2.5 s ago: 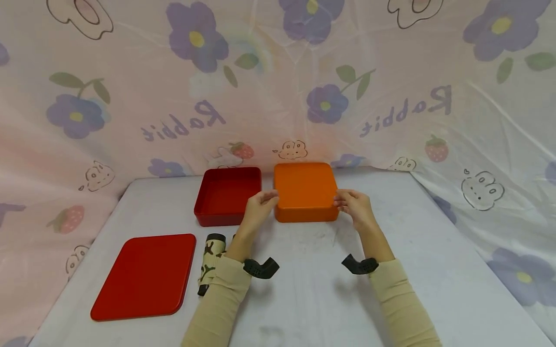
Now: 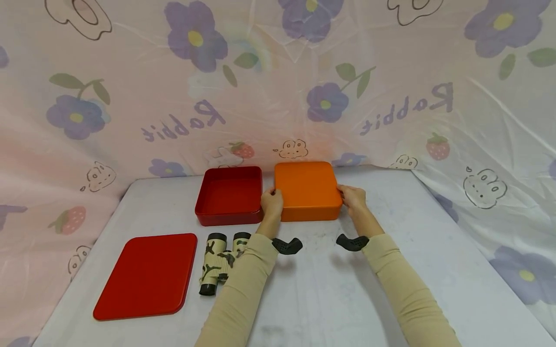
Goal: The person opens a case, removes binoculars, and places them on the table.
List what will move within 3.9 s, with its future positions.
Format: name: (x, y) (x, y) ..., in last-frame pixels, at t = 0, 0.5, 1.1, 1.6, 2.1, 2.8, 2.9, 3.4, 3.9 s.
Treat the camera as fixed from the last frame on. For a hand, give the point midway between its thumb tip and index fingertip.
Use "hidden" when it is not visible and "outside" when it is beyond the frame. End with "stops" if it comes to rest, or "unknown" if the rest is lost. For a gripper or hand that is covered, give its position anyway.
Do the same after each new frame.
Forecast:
left hand: (279, 188) (279, 188) (278, 190) (278, 189) (278, 188) (280, 183) (283, 184) (284, 181) (288, 180)
right hand: (342, 186) (340, 187) (341, 187) (341, 186) (342, 186) (344, 181) (345, 181) (349, 179) (355, 180)

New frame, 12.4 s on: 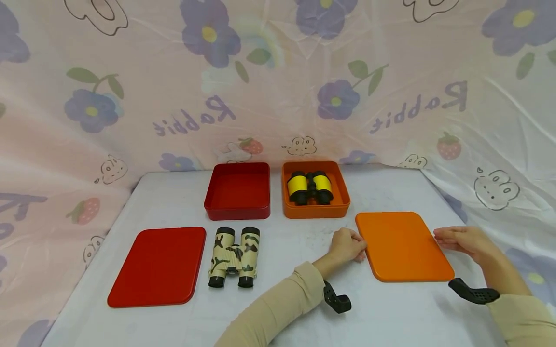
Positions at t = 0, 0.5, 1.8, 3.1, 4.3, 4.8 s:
left hand: (370, 246) (371, 234) (338, 191) (303, 177) stops
right hand: (437, 235) (420, 220) (363, 184) (339, 178) (331, 182) (329, 184)

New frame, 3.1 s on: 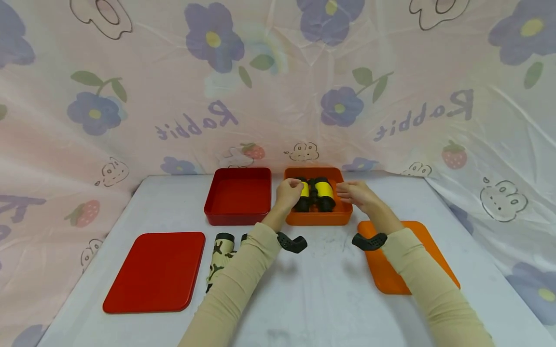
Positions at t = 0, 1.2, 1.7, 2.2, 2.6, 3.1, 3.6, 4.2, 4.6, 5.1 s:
yellow and black binoculars: (313, 194) (312, 194) (312, 194) (313, 194) (313, 193) (314, 189) (318, 184) (318, 183) (318, 179) (319, 177)
right hand: (341, 184) (334, 189) (331, 191) (332, 191) (333, 191) (335, 184) (340, 180) (341, 177) (343, 174) (344, 172)

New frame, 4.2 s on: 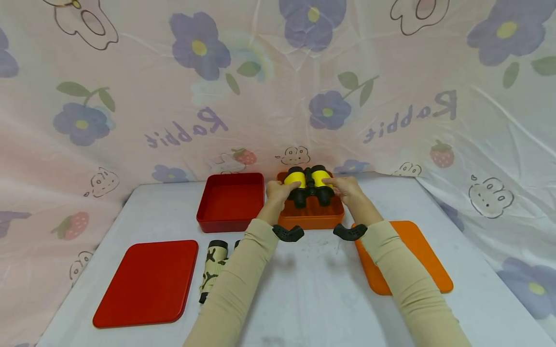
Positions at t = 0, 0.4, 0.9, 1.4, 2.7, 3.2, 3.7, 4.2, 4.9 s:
yellow and black binoculars: (308, 185) (308, 182) (309, 179) (311, 181) (315, 188) (316, 197) (317, 204) (316, 213) (317, 221)
left hand: (292, 181) (291, 179) (291, 177) (293, 179) (294, 186) (294, 193) (294, 201) (293, 209) (294, 217)
right hand: (332, 179) (333, 176) (334, 174) (341, 173) (340, 180) (341, 191) (344, 199) (344, 208) (344, 215)

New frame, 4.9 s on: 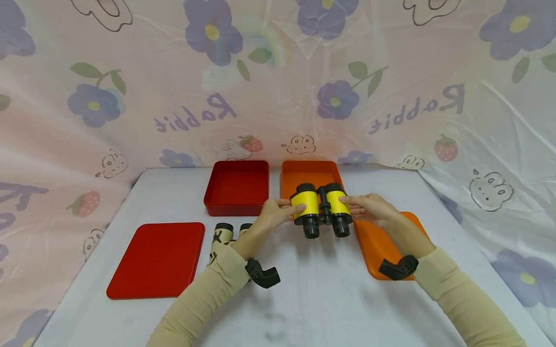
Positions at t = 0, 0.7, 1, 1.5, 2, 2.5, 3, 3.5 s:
yellow and black binoculars: (321, 208) (322, 216) (321, 220) (322, 227) (322, 230) (322, 237) (321, 240) hidden
left hand: (299, 204) (300, 212) (300, 217) (300, 224) (301, 228) (301, 235) (301, 239) unknown
right hand: (348, 204) (346, 210) (346, 215) (346, 221) (346, 225) (345, 231) (344, 235) unknown

